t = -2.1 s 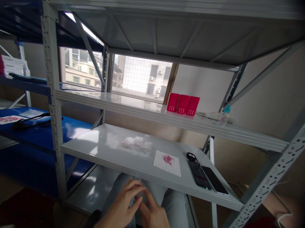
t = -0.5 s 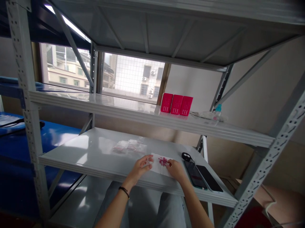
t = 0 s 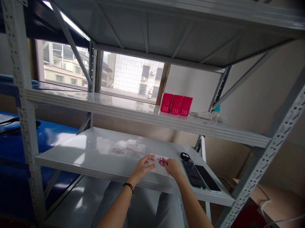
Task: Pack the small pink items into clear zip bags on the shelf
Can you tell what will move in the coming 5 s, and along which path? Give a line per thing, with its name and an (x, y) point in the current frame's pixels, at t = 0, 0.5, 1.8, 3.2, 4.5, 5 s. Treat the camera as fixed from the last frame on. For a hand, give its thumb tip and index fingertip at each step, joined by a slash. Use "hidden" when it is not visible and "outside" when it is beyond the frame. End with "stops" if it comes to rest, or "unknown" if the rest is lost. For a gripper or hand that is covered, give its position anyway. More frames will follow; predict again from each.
clear zip bag: (150, 164) (150, 164) (150, 163) (148, 167) (142, 174) (142, 167)
left hand: (155, 165)/(155, 157) (155, 164)/(155, 156) (154, 162)/(154, 155) (146, 157)/(146, 161) (144, 162)/(143, 167) (138, 157)/(139, 162)
right hand: (168, 164)/(166, 165) (156, 153)/(155, 155) (166, 161)/(165, 163) (154, 161)/(155, 164) (146, 165)/(146, 168) (152, 156)/(155, 163)

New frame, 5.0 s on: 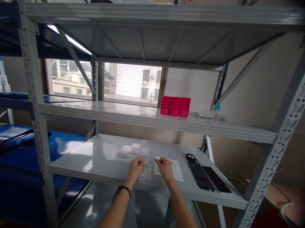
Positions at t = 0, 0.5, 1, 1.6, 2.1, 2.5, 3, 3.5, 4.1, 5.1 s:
clear zip bag: hidden hidden (145, 158) (148, 172) (151, 171) (158, 167) stops
left hand: (143, 161)/(143, 166) (134, 152)/(137, 149) (143, 152)/(145, 154) (148, 181)/(154, 164) (157, 181)/(158, 167) (160, 163)/(160, 157) (162, 165)/(162, 159) (162, 165)/(162, 159) (162, 165)/(162, 159) (158, 162)/(160, 159)
right hand: (156, 159)/(160, 167) (173, 161)/(174, 168) (158, 166)/(151, 161) (155, 183)/(144, 177) (170, 168)/(166, 168) (170, 167)/(167, 169) (169, 166)/(168, 168) (169, 166)/(168, 168) (166, 157)/(164, 160) (168, 165)/(166, 167)

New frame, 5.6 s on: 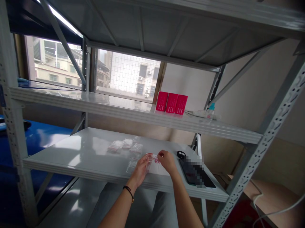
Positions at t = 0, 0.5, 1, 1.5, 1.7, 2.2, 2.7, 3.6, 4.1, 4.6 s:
clear zip bag: (149, 163) (150, 164) (141, 196) (136, 210) (137, 209) (136, 215) (135, 210) (121, 166) stops
clear zip bag: hidden hidden hidden hidden hidden hidden hidden (113, 147) (126, 156) (135, 185)
left hand: (149, 158)/(152, 154) (148, 158)/(152, 156) (140, 190)/(139, 194) (135, 195)/(134, 204) (137, 197)/(136, 206) (138, 198)/(136, 208) (134, 193)/(132, 203) (114, 148)/(116, 145) (128, 157)/(129, 158) (137, 198)/(145, 194)
right hand: (159, 155)/(157, 156) (156, 159)/(150, 160) (150, 189)/(148, 187) (144, 199)/(147, 204) (141, 200)/(142, 203) (138, 198)/(142, 208) (141, 195)/(149, 207) (178, 194)/(180, 204) (162, 195)/(162, 206) (146, 210)/(137, 199)

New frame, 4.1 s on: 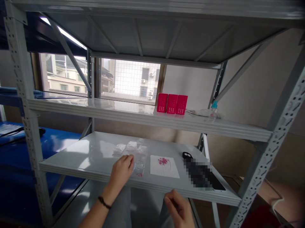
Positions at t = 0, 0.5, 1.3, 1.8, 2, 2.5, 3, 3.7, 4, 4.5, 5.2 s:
clear zip bag: (130, 158) (139, 186) (149, 214) (157, 164) (157, 164) (155, 164) stops
left hand: (132, 159)/(133, 160) (142, 199)/(149, 195) outside/(155, 202) (161, 160)/(160, 154) (160, 160)/(159, 156) (159, 160)/(158, 157) (159, 159)/(158, 156) (158, 159)/(158, 156) (159, 160)/(158, 156) (158, 159)/(157, 155) (156, 159)/(156, 155)
right hand: (166, 197)/(167, 208) (150, 211)/(142, 200) unknown

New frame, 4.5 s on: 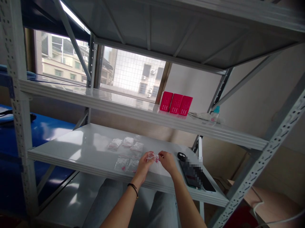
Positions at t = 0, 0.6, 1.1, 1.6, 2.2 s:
right hand: (161, 155)/(158, 156) (158, 161)/(156, 163) (160, 161)/(157, 162) (157, 160)/(155, 162) (159, 152)/(158, 153)

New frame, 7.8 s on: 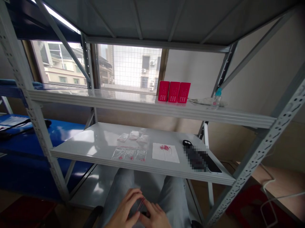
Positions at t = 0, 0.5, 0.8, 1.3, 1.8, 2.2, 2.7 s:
clear zip bag: (141, 205) (149, 182) (153, 169) (159, 150) stops

